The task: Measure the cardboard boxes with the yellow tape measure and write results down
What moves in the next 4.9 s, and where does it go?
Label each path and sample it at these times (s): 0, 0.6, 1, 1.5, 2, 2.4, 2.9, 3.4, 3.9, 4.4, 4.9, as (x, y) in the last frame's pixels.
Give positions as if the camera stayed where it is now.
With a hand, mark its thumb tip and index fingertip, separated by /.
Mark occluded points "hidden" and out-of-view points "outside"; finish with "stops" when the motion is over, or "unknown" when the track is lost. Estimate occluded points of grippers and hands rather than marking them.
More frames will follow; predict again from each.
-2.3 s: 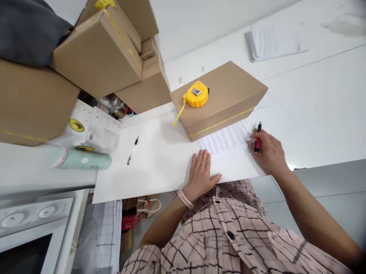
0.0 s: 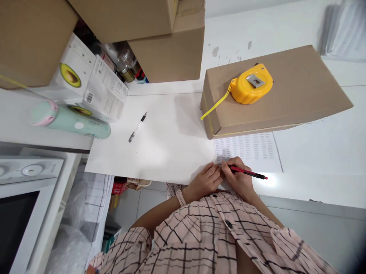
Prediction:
red and black pen: (243, 170) (245, 171) (244, 171) (244, 171) (245, 171) (244, 171) (288, 164) (289, 169) hidden hidden hidden
yellow tape measure: (252, 84) (252, 84) (252, 84) (252, 84) (252, 84) (252, 84) (252, 84) (253, 84) (286, 147) (216, 110) (193, 96)
left hand: (220, 181)/(225, 172) (220, 182)/(225, 173) (221, 183)/(225, 172) (220, 182)/(224, 172) (224, 186)/(225, 172) (225, 189)/(225, 172) (231, 186)/(228, 167) (261, 99)/(255, 69) (306, 165)/(278, 123) (217, 112)/(209, 96) (190, 84)/(188, 86)
right hand: (222, 162)/(227, 168) (223, 161)/(228, 168) (223, 161)/(228, 168) (224, 162)/(229, 167) (225, 162)/(229, 167) (225, 162)/(230, 168) (281, 158)/(277, 146) (285, 158)/(281, 144) outside/(318, 135) outside (330, 70)/(315, 66)

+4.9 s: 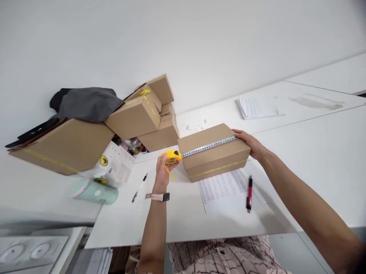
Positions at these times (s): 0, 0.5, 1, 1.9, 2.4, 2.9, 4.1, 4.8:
yellow tape measure: (173, 158) (170, 154) (181, 164) (227, 175) (187, 194) (174, 160) (218, 192) (219, 207)
left hand: (167, 153)/(169, 153) (165, 151)/(166, 151) (178, 166)/(176, 158) (227, 171)/(227, 168) (196, 201)/(182, 180) (177, 163)/(173, 151) (223, 198)/(217, 177) (227, 227)/(214, 190)
right hand: (233, 134)/(230, 132) (234, 137)/(234, 137) (240, 130)/(241, 134) (202, 131)/(205, 136) (249, 127)/(243, 133) (230, 125)/(230, 126) (220, 130)/(206, 128) (216, 140)/(218, 131)

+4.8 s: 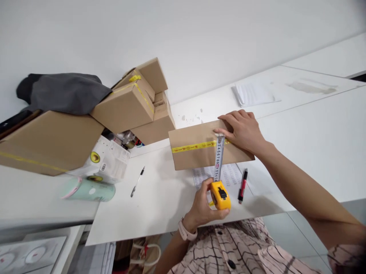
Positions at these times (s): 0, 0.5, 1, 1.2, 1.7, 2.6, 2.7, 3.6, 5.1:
red and black pen: (243, 186) (243, 186) (243, 186) (248, 170) (255, 180) (246, 195) (224, 190) (216, 185) (218, 186)
yellow tape measure: (220, 196) (219, 209) (208, 202) (184, 171) (187, 148) stops
left hand: (229, 214)/(214, 180) (227, 228)/(215, 195) (214, 214)/(200, 184) (192, 182)/(182, 158) (190, 151)/(186, 127) (232, 230)/(220, 198) (231, 229)/(220, 198) (223, 215)/(220, 199) (226, 220)/(219, 200)
right hand: (216, 128)/(218, 119) (224, 159)/(227, 149) (246, 164)/(252, 160) (248, 173)/(250, 166) (262, 181)/(256, 174) (241, 182)/(238, 183) (221, 182)/(219, 184) (208, 184)/(214, 189) (208, 185)/(214, 190)

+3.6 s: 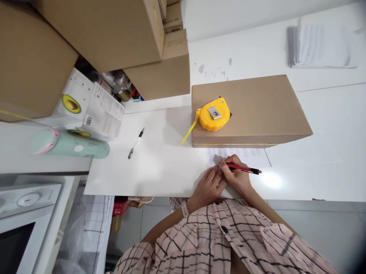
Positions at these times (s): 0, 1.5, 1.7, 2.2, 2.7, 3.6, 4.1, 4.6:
red and black pen: (239, 167) (238, 167) (240, 167) (238, 166) (238, 166) (250, 168) (283, 161) (285, 163)
yellow tape measure: (214, 115) (214, 115) (214, 115) (214, 115) (214, 115) (214, 115) (214, 115) (251, 150)
left hand: (226, 190)/(227, 175) (227, 193)/(225, 175) (229, 194)/(225, 175) (233, 200)/(226, 175) (233, 200)/(225, 176) (234, 203)/(226, 176) (227, 165)/(224, 154) (269, 159)/(241, 116)
right hand: (220, 161)/(226, 167) (221, 161)/(226, 167) (221, 160)/(226, 166) (221, 161)/(227, 167) (222, 161)/(227, 166) (228, 160)/(233, 166) (279, 162)/(279, 149) (298, 164)/(289, 154)

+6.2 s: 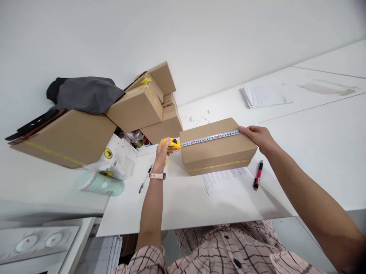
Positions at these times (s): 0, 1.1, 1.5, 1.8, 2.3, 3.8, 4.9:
yellow tape measure: (171, 145) (236, 184) (197, 189) (185, 177) (216, 183) (198, 189) (189, 151)
long cardboard box with yellow tape: (217, 147) (217, 147) (217, 147) (216, 145) (217, 139) (218, 147) (216, 141)
left hand: (171, 138)/(172, 139) (236, 176)/(242, 173) (209, 194)/(195, 173) (187, 175)/(181, 166) (223, 189)/(214, 170) (206, 196)/(187, 170) (195, 160)/(189, 141)
right hand: (236, 127)/(243, 134) (208, 123)/(215, 128) (253, 104)/(243, 114) (251, 135)/(245, 129) (231, 114)/(223, 116) (235, 124)/(233, 113) (261, 154)/(265, 145)

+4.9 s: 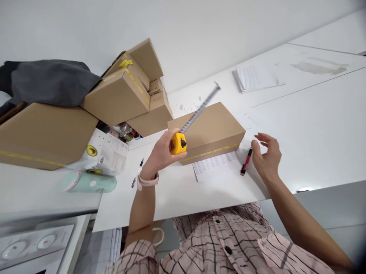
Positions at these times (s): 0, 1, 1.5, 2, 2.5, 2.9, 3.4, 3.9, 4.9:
red and black pen: (246, 161) (251, 163) (229, 176) (221, 168) stops
yellow tape measure: (178, 144) (186, 136) stops
left hand: (184, 153)/(176, 133) (226, 205)/(220, 183) (231, 213)/(219, 184) stops
right hand: (251, 141)/(255, 131) (250, 160)/(245, 158) (219, 166)/(218, 171) (207, 167)/(211, 169) (207, 169)/(212, 173) stops

